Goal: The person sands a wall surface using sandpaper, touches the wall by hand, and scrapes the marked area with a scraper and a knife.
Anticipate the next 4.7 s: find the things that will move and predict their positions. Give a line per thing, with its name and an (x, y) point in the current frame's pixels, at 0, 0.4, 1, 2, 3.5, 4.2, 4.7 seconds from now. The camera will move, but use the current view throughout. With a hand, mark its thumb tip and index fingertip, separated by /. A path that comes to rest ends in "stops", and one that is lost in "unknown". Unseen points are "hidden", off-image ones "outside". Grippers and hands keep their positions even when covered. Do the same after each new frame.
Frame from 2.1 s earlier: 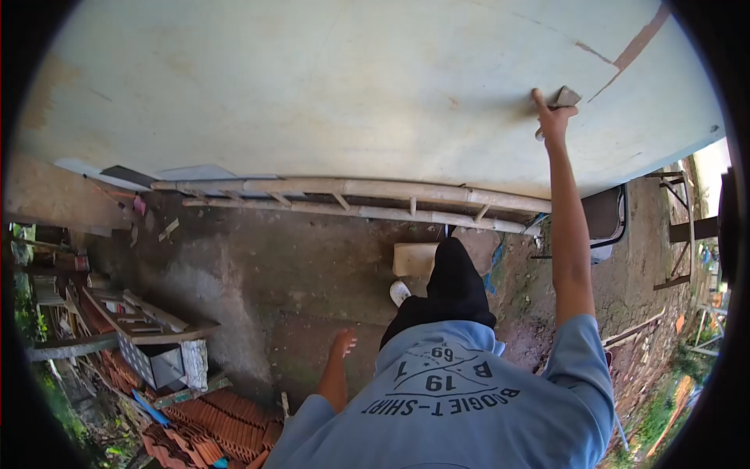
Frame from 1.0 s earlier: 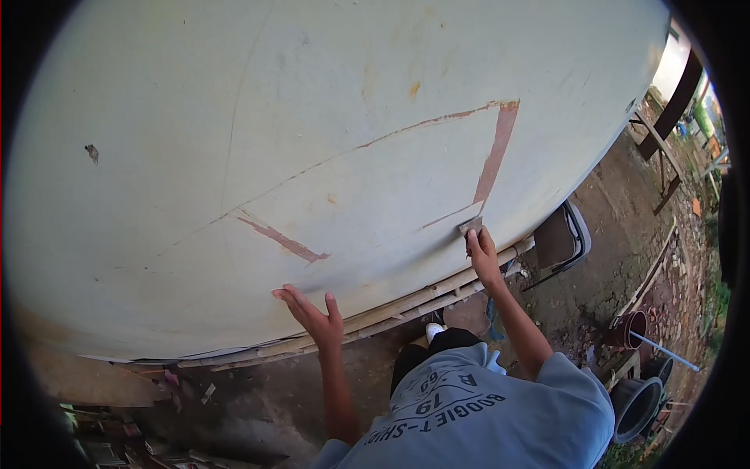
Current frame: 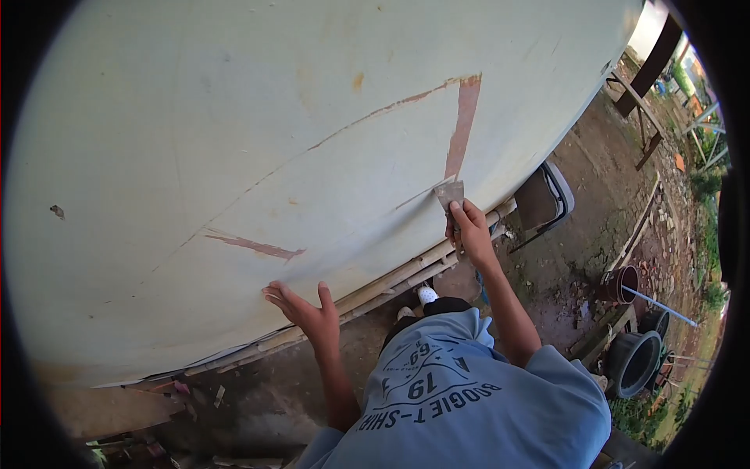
metal paint scraper: (451, 202) (441, 212) (451, 192) (455, 189) (455, 189) (455, 185) (456, 182)
left hand: (319, 287)/(276, 281) (413, 265)/(411, 249) (447, 199)/(452, 202) (451, 199)/(455, 204) (450, 197)/(454, 206) stops
right hand: (454, 203)/(449, 215) (446, 209)/(441, 224) (454, 187)/(448, 199) (459, 187)/(456, 199) (459, 183)/(455, 196) stops

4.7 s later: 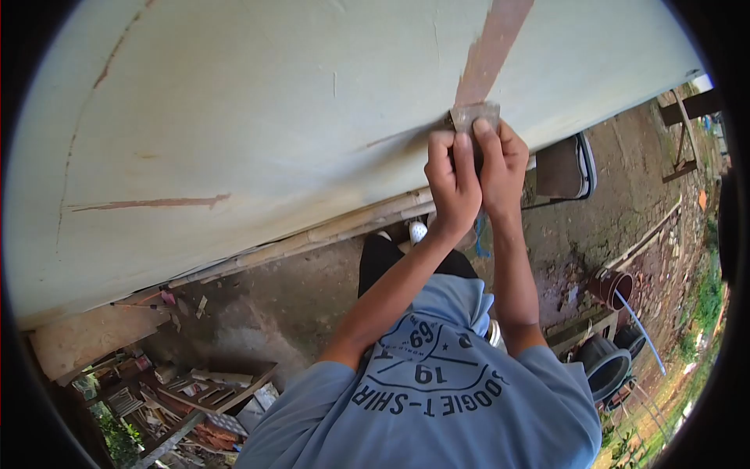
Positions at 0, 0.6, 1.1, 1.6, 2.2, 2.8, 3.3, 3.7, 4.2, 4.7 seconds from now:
metal paint scraper: (472, 127) (469, 130) (474, 122) (477, 117) (479, 112) (486, 102) (471, 131) (466, 131) (471, 122) (475, 110)
left hand: (462, 139)/(464, 153) (462, 144)/(464, 153) (465, 143)/(467, 153) (462, 141)/(465, 151) (468, 130)/(468, 142) (472, 117)/(475, 135) (464, 139)/(465, 150) (457, 139)/(459, 158) (463, 133)/(467, 156) (465, 121)/(468, 149)
right hand: (480, 123)/(469, 141) (478, 129)/(464, 140) (485, 126)/(470, 141) (485, 115)/(472, 131) (488, 117)/(472, 133) (497, 99)/(482, 122) (479, 119)/(462, 135) (472, 125)/(459, 142) (481, 116)/(468, 138) (485, 102)/(470, 126)

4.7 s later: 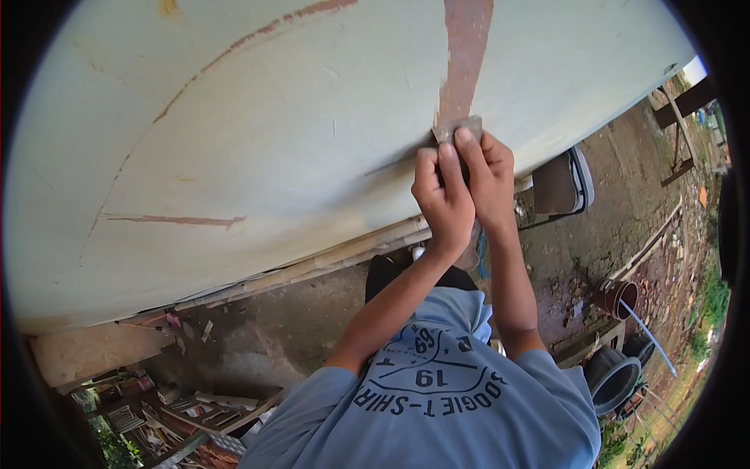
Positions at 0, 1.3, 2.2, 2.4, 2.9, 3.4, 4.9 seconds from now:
metal paint scraper: (455, 140) (457, 140) (471, 83) (464, 127) (478, 52) (472, 65) (493, 273)
left hand: (446, 150)/(451, 174) (446, 145)/(452, 172) (459, 106)/(464, 140) (451, 131)/(455, 158) (460, 65)/(462, 108) (453, 72)/(461, 117) (496, 117)/(510, 3)
right hand: (462, 132)/(451, 154) (463, 128)/(450, 151) (487, 72)/(464, 107) (473, 115)/(453, 135) (496, 43)/(467, 82) (486, 52)/(456, 89) (501, 247)/(492, 258)

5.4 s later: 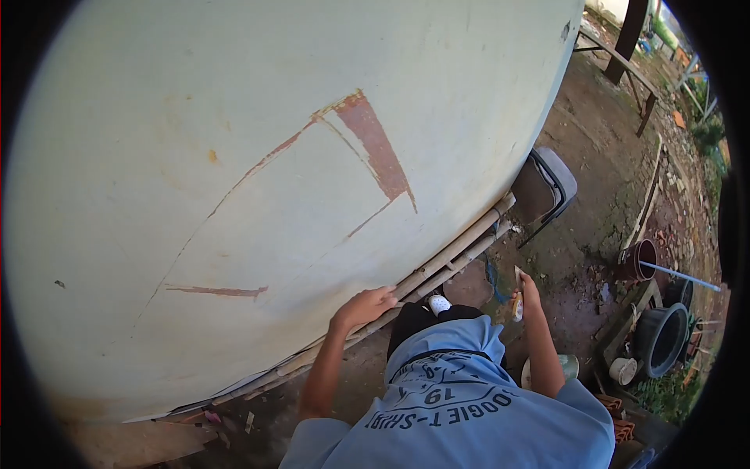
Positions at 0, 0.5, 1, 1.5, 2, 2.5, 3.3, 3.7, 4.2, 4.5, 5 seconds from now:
metal paint scraper: (518, 292) (481, 291) (512, 327) (483, 270) (432, 210) (405, 202) (403, 195) stops
left hand: (396, 302)/(393, 289) (426, 278)/(422, 241) (340, 278)/(344, 256) (333, 271)/(338, 260) (364, 249)/(369, 242) (394, 203)/(405, 198) (393, 195)/(397, 188) (393, 196)/(397, 189) (386, 189)/(398, 187) (387, 187)/(393, 180) (392, 190)/(395, 183)
right hand: (524, 270)/(517, 283) (481, 263)/(476, 275) (515, 315)/(509, 317) (484, 265)/(478, 271) (428, 202)/(423, 205) (398, 183)/(396, 197) (395, 178)/(397, 196) (394, 177)/(398, 196) (390, 169)/(396, 192) stops

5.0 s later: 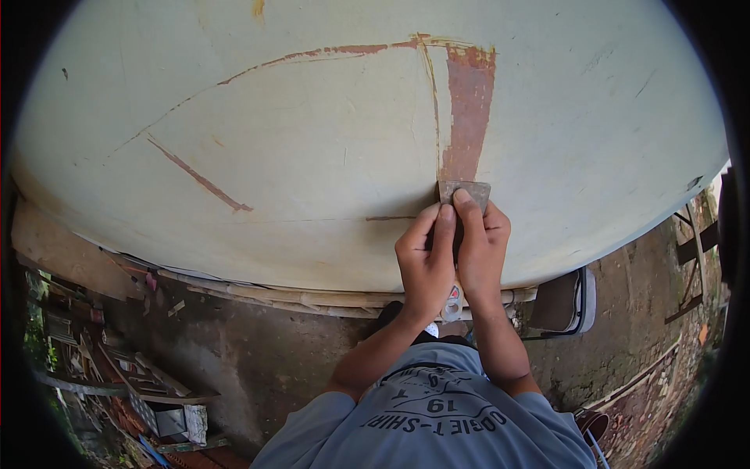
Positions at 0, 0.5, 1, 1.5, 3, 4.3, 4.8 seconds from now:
metal paint scraper: (458, 217) (460, 202) (458, 211) (463, 198) (463, 193) (472, 184) (473, 190)
left hand: (448, 207)/(456, 202) (448, 195)/(457, 191) (445, 202)/(454, 200) (451, 187)/(461, 190) (448, 176)/(463, 183) (459, 172)/(471, 172) (457, 177)/(472, 188)
right hand: (465, 187)/(453, 214) (467, 180)/(455, 209) (464, 184)/(453, 212) (471, 169)/(458, 199) (470, 155)/(457, 192) (481, 148)/(466, 180) (480, 156)/(465, 187)

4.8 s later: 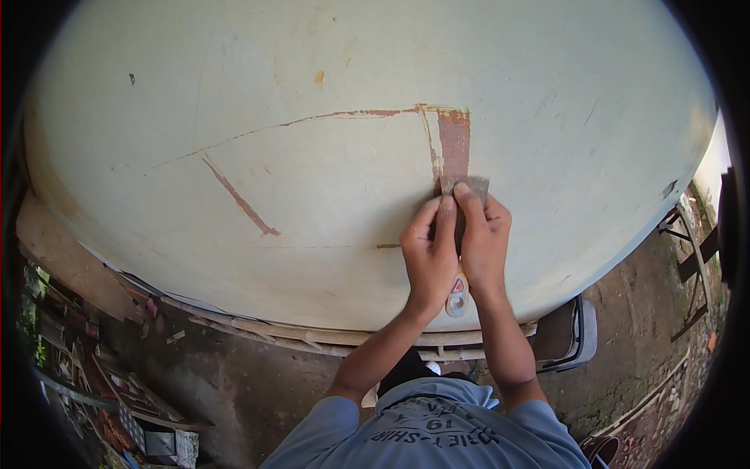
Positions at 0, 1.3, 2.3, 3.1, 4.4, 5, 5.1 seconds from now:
metal paint scraper: (459, 212) (458, 210) (456, 196) (460, 194) (460, 181) (459, 170) (462, 157)
left hand: (447, 202)/(459, 211) (447, 200)/(456, 204) (443, 192)/(454, 203) (445, 184)/(460, 198) (447, 169)/(461, 183) (443, 161)/(460, 177) (445, 152)/(461, 167)
right hand: (463, 187)/(453, 211) (462, 180)/(452, 208) (462, 176)/(449, 197) (465, 172)/(452, 194) (469, 156)/(454, 181) (467, 142)/(452, 168) (467, 137)/(452, 166)

